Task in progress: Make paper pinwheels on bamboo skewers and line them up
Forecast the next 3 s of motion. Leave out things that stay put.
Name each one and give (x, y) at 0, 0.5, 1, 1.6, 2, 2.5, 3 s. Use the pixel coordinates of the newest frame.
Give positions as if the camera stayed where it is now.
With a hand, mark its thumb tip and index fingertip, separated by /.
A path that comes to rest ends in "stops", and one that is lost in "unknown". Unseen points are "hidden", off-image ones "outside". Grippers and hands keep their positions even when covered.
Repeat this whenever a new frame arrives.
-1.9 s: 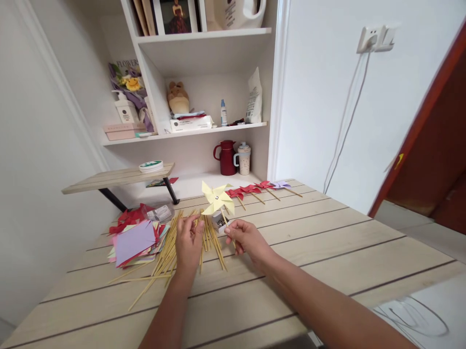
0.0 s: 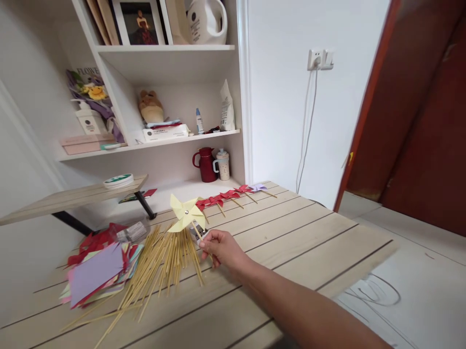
yellow paper pinwheel: (186, 213) (189, 207) (178, 224) (190, 212) (207, 198) (285, 188) (293, 191)
right hand: (196, 243)/(205, 247) (200, 238)/(208, 242) (195, 252)/(203, 253) (198, 242)/(206, 246) (213, 224)/(218, 229) (293, 203)/(294, 209) (305, 211)/(311, 211)

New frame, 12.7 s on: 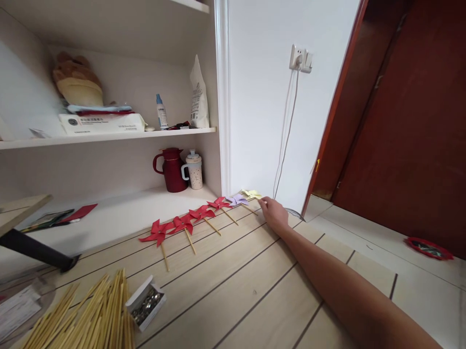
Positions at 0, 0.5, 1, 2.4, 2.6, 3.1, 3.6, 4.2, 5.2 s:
right hand: (261, 202)/(260, 203) (281, 206)/(276, 208) (246, 242)/(242, 241) (184, 304)/(183, 299) (181, 304)/(182, 302) (180, 308)/(180, 304) (176, 313)/(180, 309) (176, 315)/(180, 312) (174, 319)/(178, 314)

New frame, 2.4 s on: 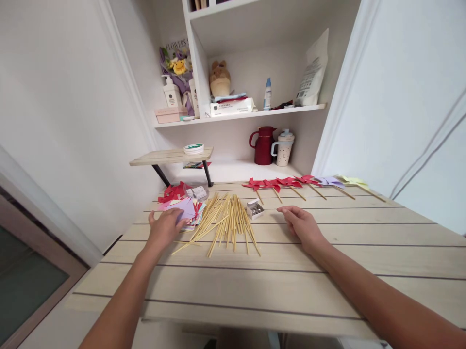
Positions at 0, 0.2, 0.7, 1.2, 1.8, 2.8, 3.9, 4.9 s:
purple paper square: (182, 208) (182, 208) (182, 208) (182, 208) (182, 208) (186, 210) (186, 209) (257, 194)
left hand: (185, 219)/(185, 215) (184, 216)/(185, 215) (185, 218)/(186, 213) (185, 219)/(187, 215) (186, 220)/(187, 215) (186, 222)/(188, 218) (188, 223)/(189, 219) (253, 208)/(265, 204)
right hand: (282, 211)/(278, 213) (280, 210)/(277, 214) (279, 211)/(276, 214) (278, 211)/(276, 216) (278, 213)/(276, 216) (276, 214)/(274, 217) (275, 216)/(274, 218) (291, 196)/(267, 202)

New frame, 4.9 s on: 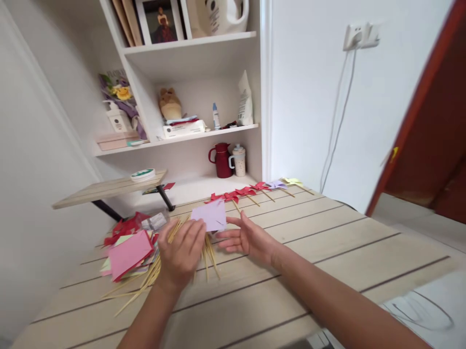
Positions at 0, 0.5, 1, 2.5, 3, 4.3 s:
purple paper square: (209, 216) (243, 228) (237, 231) (219, 236) (203, 230) (212, 230)
left hand: (201, 234)/(211, 228) (232, 249)/(239, 238) (199, 228)/(211, 229) (219, 235)/(216, 229) (203, 227)/(199, 224) (213, 231)/(212, 225)
right hand: (239, 211)/(221, 222) (241, 220)/(244, 212) (237, 223)/(238, 216) (231, 230)/(229, 216) (234, 225)/(233, 209) (222, 239)/(227, 242)

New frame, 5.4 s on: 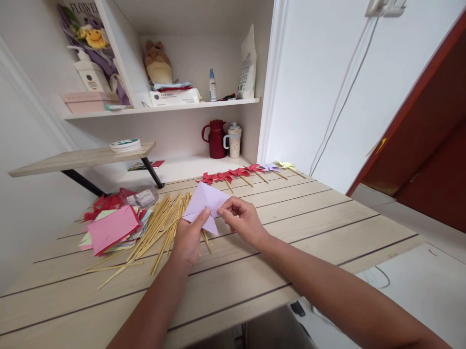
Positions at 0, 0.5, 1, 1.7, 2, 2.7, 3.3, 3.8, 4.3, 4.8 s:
purple paper square: (207, 206) (205, 206) (216, 213) (215, 205) (226, 191) (213, 198) (221, 202) (218, 201) (218, 200) (222, 199)
left hand: (212, 209)/(205, 201) (210, 208)/(204, 201) (219, 216)/(216, 217) (215, 212)/(207, 199) (213, 208)/(196, 195) (211, 208)/(209, 210) (218, 212)/(216, 214) (212, 210)/(211, 216) (212, 212)/(212, 216) (215, 209)/(210, 202)
right hand: (217, 210)/(225, 217) (221, 207)/(223, 210) (220, 216)/(222, 184) (220, 216)/(222, 212) (225, 199)/(227, 197) (221, 206)/(219, 197) (226, 199)/(226, 196) (225, 200)/(224, 200) (222, 204)/(223, 200) (224, 200)/(225, 198)

